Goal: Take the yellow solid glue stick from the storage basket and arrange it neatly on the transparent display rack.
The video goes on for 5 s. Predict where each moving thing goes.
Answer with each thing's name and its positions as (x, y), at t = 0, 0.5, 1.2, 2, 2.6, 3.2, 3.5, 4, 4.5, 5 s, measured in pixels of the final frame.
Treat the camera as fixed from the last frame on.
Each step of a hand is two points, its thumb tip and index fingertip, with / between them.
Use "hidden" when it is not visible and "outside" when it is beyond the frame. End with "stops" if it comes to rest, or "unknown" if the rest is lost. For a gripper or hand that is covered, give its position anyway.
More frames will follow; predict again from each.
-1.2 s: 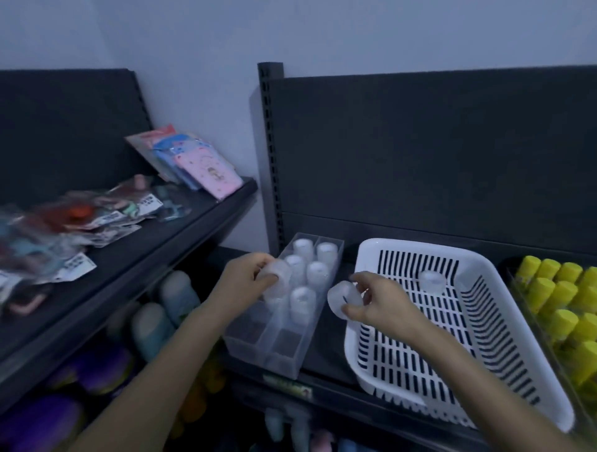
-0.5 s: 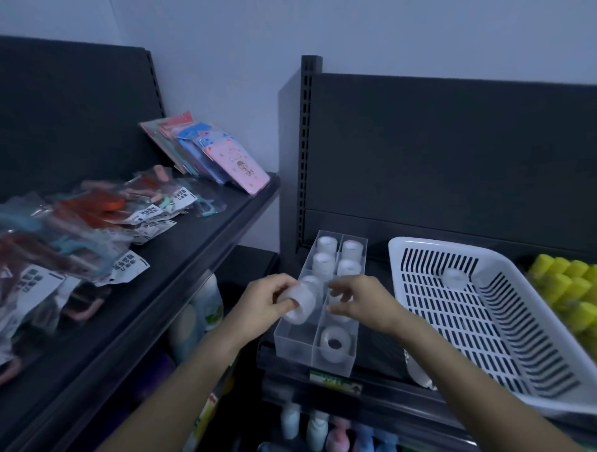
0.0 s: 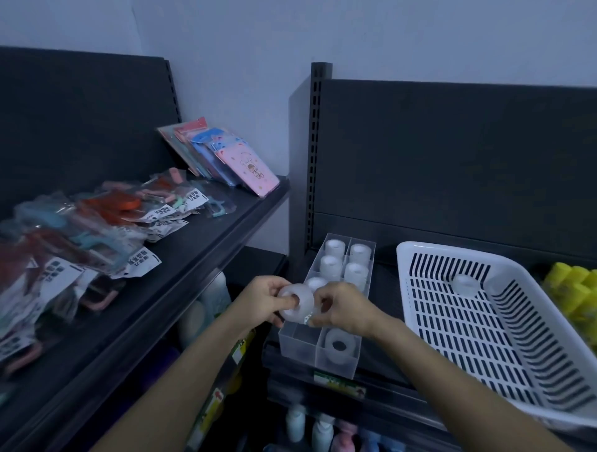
translucent tape roll: (301, 303) (300, 332) (302, 334) hidden hidden hidden hidden hidden hidden hidden
translucent tape roll: (294, 303) (275, 307) (306, 308) (306, 327) stops
translucent tape roll: (465, 285) (465, 285) (465, 285) (465, 285) (462, 282) (357, 307) (337, 336) stops
left hand: (297, 300)/(302, 297) (279, 297)/(269, 300) (273, 288)/(277, 299) (327, 277)/(335, 275) (406, 268)/(409, 265) (317, 300)/(309, 296) (320, 349)/(313, 307) (317, 346)/(314, 308) (319, 347)/(315, 305) (356, 320)/(352, 295)
right hand: (307, 323)/(314, 317) (306, 332)/(307, 323) (302, 320)/(305, 293) (384, 295)/(388, 286) (460, 281)/(466, 271) (350, 320)/(346, 293) (338, 340)/(334, 311) (333, 342)/(336, 321) (336, 342)/(337, 316) (396, 313)/(398, 296)

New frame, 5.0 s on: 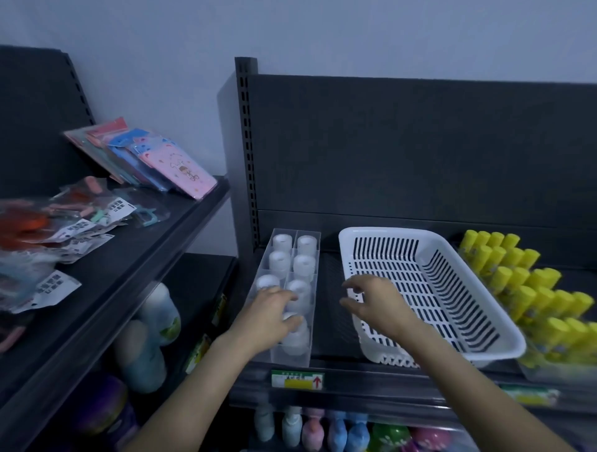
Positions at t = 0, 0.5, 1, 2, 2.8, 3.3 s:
white slotted basket: (420, 294) (414, 297) (462, 274) outside outside outside
left hand: (304, 309)/(299, 286) (365, 305)/(368, 304) (389, 291)/(394, 285) outside outside outside
right hand: (340, 295)/(341, 280) (486, 315)/(475, 307) (586, 311)/(568, 277) unknown

